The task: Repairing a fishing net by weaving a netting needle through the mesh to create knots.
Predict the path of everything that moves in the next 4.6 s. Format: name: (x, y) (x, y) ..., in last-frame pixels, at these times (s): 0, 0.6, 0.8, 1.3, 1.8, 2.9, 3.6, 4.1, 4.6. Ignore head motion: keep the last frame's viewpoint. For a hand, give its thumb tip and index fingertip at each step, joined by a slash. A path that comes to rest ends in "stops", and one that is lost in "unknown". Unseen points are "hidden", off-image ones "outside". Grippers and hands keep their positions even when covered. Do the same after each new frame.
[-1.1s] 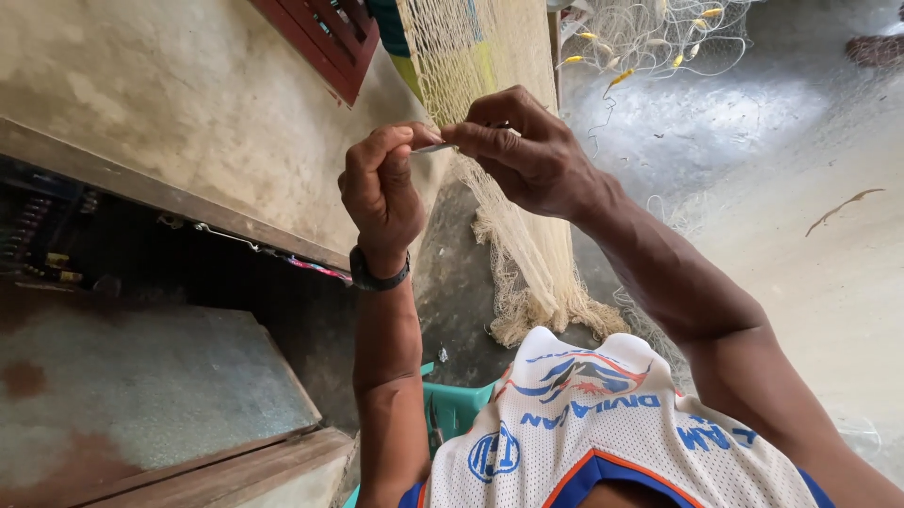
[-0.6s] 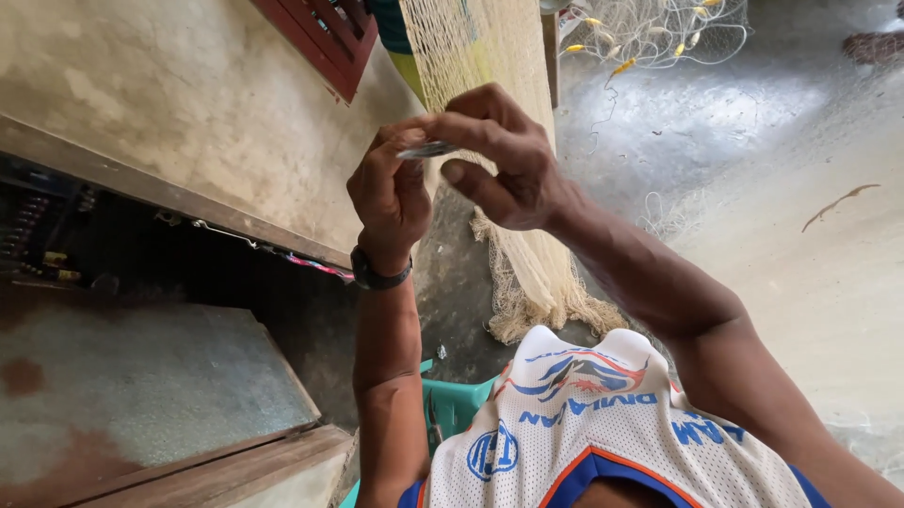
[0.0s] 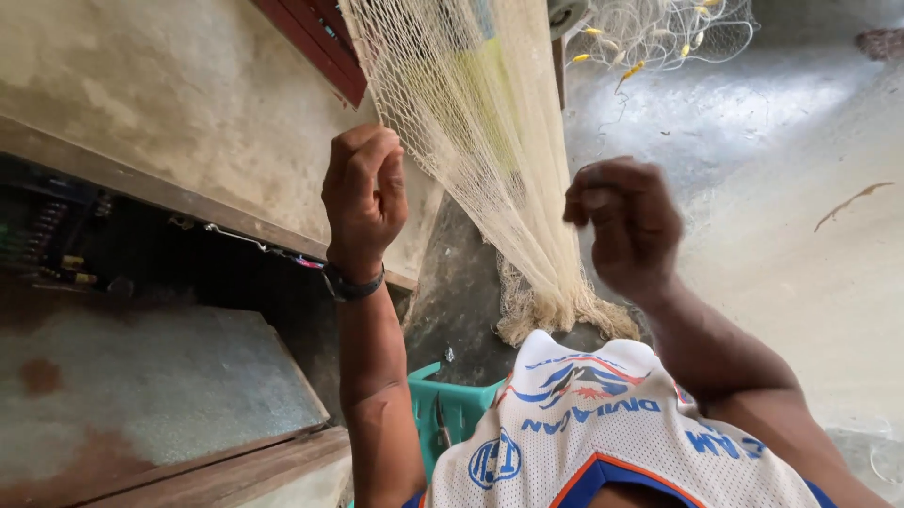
gray netting needle: (461, 243) (482, 310) (474, 335) (383, 359) (521, 176) (427, 142) (568, 194) (444, 143) (435, 144)
cream fishing net: (494, 148) (492, 161) (495, 162) (502, 153) (485, 158) (521, 170) (513, 148) (498, 189) (492, 193)
left hand: (397, 152)/(398, 136) (399, 175)/(377, 166) (393, 174)/(366, 165) (401, 172)/(378, 161) (360, 157)/(354, 144) (386, 143)/(388, 140) (416, 117)/(425, 116) (387, 136)/(390, 132) (383, 141)/(386, 137)
right hand: (594, 187)/(584, 189) (484, 314)/(458, 296) (466, 344)/(432, 323) (394, 371)/(357, 323) (524, 171)/(510, 142) (466, 154)/(457, 134) (569, 193)/(533, 165) (461, 151)/(451, 128) (456, 151)/(441, 127)

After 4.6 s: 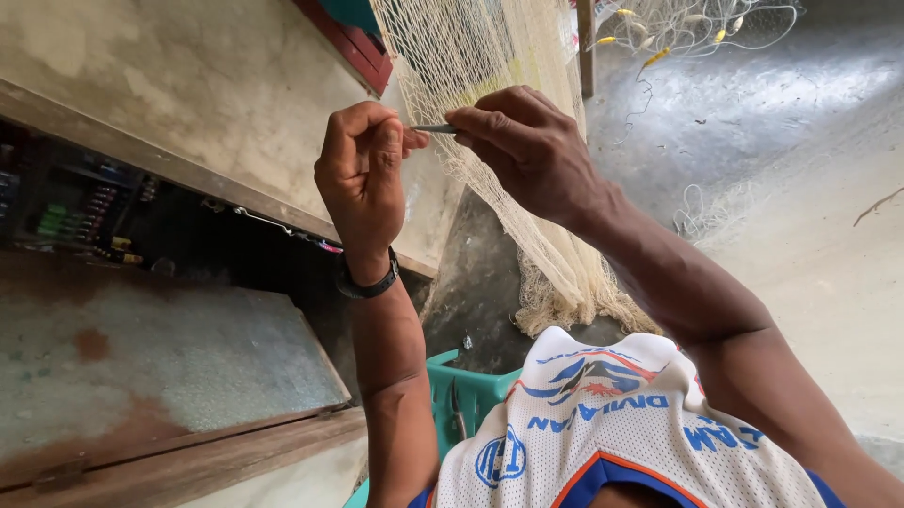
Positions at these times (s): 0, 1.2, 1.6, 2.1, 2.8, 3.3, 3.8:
gray netting needle: (442, 128) (409, 130) (515, 203) (489, 150) (534, 152) (470, 295) (544, 243)
cream fishing net: (494, 176) (551, 146) (523, 132) (497, 110) (470, 137) (495, 140) (498, 122)
left hand: (389, 124)/(393, 120) (423, 129)/(434, 126) (438, 91)/(445, 85) (402, 80)/(388, 79) (390, 96)/(387, 119) (385, 83)/(391, 95) (403, 150)/(394, 145)
right hand: (463, 136)/(448, 112) (416, 150)/(412, 93) (613, 217)/(588, 213) (460, 165)/(459, 149) (506, 135)/(491, 147) (467, 300)/(449, 282) (543, 260)/(496, 236)

